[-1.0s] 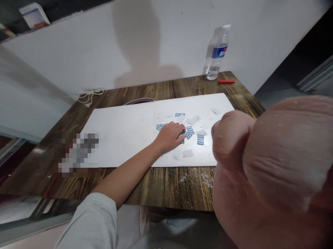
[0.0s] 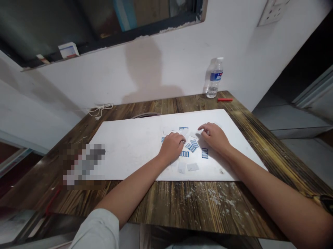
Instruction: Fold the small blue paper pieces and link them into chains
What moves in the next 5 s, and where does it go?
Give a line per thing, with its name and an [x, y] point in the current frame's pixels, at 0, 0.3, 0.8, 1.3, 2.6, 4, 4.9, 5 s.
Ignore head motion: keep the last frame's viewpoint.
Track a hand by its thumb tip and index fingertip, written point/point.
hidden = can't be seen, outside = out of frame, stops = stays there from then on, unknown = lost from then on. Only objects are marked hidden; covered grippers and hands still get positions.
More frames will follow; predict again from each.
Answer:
small stack of blue paper pieces: [191, 147] [191, 147] [191, 147] [191, 147] [191, 147] [190, 137] [189, 137] [187, 135]
right hand: [203, 133]/[197, 132] [196, 133]/[195, 132] [194, 135]/[194, 133] [194, 135]/[193, 133] [191, 139]/[189, 143] [191, 135]/[192, 136] [192, 134]/[191, 134] [193, 132]/[192, 133]

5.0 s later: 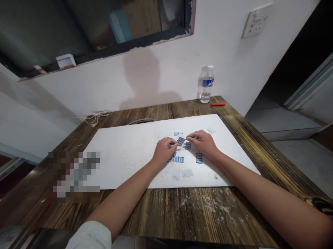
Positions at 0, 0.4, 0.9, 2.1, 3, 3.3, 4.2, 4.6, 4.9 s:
small stack of blue paper pieces: [181, 141] [179, 140] [179, 141] [183, 144] [180, 141] [179, 140] [181, 142] [184, 146] [183, 148]
small blue paper piece: [199, 158] [199, 158] [199, 158] [199, 158] [198, 157] [196, 154] [189, 145] [186, 147] [185, 149]
left hand: [177, 144]/[177, 146] [176, 144]/[176, 145] [176, 144]/[176, 146] [181, 147]/[180, 149] [177, 144]/[176, 146] [177, 143]/[175, 146] [179, 145]/[177, 147] [182, 149]/[180, 151] [184, 151]/[180, 152]
right hand: [187, 137]/[186, 139] [185, 147]/[189, 143] [186, 144]/[187, 145] [185, 143]/[185, 145] [201, 162]/[199, 154] [197, 155]/[196, 154] [189, 144]/[190, 145] [185, 148]/[184, 141] [187, 151]/[185, 149]

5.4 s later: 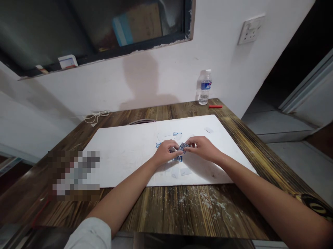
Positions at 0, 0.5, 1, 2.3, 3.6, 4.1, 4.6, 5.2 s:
small stack of blue paper pieces: [183, 147] [177, 139] [177, 139] [179, 142] [175, 136] stops
small blue paper piece: [178, 158] [177, 159] [175, 159] [182, 143] hidden hidden hidden hidden
small blue paper piece: [172, 154] [172, 154] [172, 154] [172, 154] [176, 156] [176, 156] [176, 156] [178, 147]
left hand: [184, 151]/[180, 152] [176, 142]/[173, 145] [176, 142]/[173, 145] [179, 145]/[174, 148] [174, 140]/[170, 144] stops
right hand: [185, 149]/[185, 150] [181, 161]/[181, 158] [183, 157]/[182, 158] [189, 143]/[185, 145] [179, 158]/[177, 155] [182, 155]/[183, 156] [180, 156]/[181, 157] [179, 151]/[179, 152]

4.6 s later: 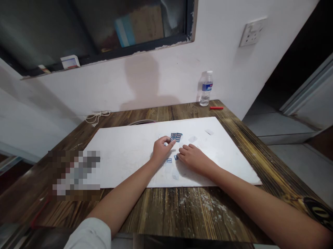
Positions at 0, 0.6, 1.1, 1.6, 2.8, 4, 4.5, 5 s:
small stack of blue paper pieces: [176, 137] [175, 137] [178, 139] [181, 142] [178, 141] [166, 133] [164, 132] [160, 131]
small blue paper piece: [176, 157] [179, 148] [183, 144] [183, 144] hidden hidden hidden hidden
small blue paper piece: [169, 160] [169, 160] [169, 160] [169, 160] [169, 160] [172, 159] [175, 161] [177, 162]
small blue paper piece: hidden hidden hidden hidden hidden hidden [165, 150] [174, 156]
left hand: [175, 140]/[171, 145] [175, 140]/[171, 145] [177, 143]/[173, 146] [180, 146]/[176, 149] [179, 145]/[177, 146] [169, 137]/[168, 137] [167, 135]/[166, 135] [163, 134]/[164, 136]
right hand: [181, 157]/[182, 158] [180, 152]/[179, 154] [184, 142]/[186, 143] [185, 142]/[189, 143] [181, 146]/[181, 143] [174, 164]/[176, 162] [172, 177]/[165, 156] [173, 163]/[174, 159]

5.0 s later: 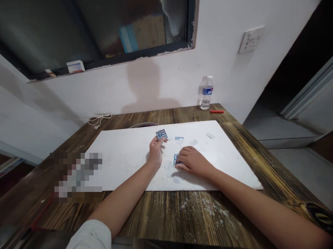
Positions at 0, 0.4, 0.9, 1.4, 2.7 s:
small stack of blue paper pieces: [161, 134] [173, 140] [174, 140] [173, 140] [180, 144]
white-backed blue paper piece: [210, 136] [210, 136] [209, 136] [208, 135] [185, 145]
left hand: [165, 137]/[165, 139] [175, 143]/[175, 142] [176, 144]/[176, 143] [176, 143]/[175, 143] [183, 149]/[182, 147]
right hand: [174, 166]/[176, 162] [179, 158]/[178, 151] [207, 142]/[205, 142] [210, 143]/[205, 141] [186, 146]/[189, 145]

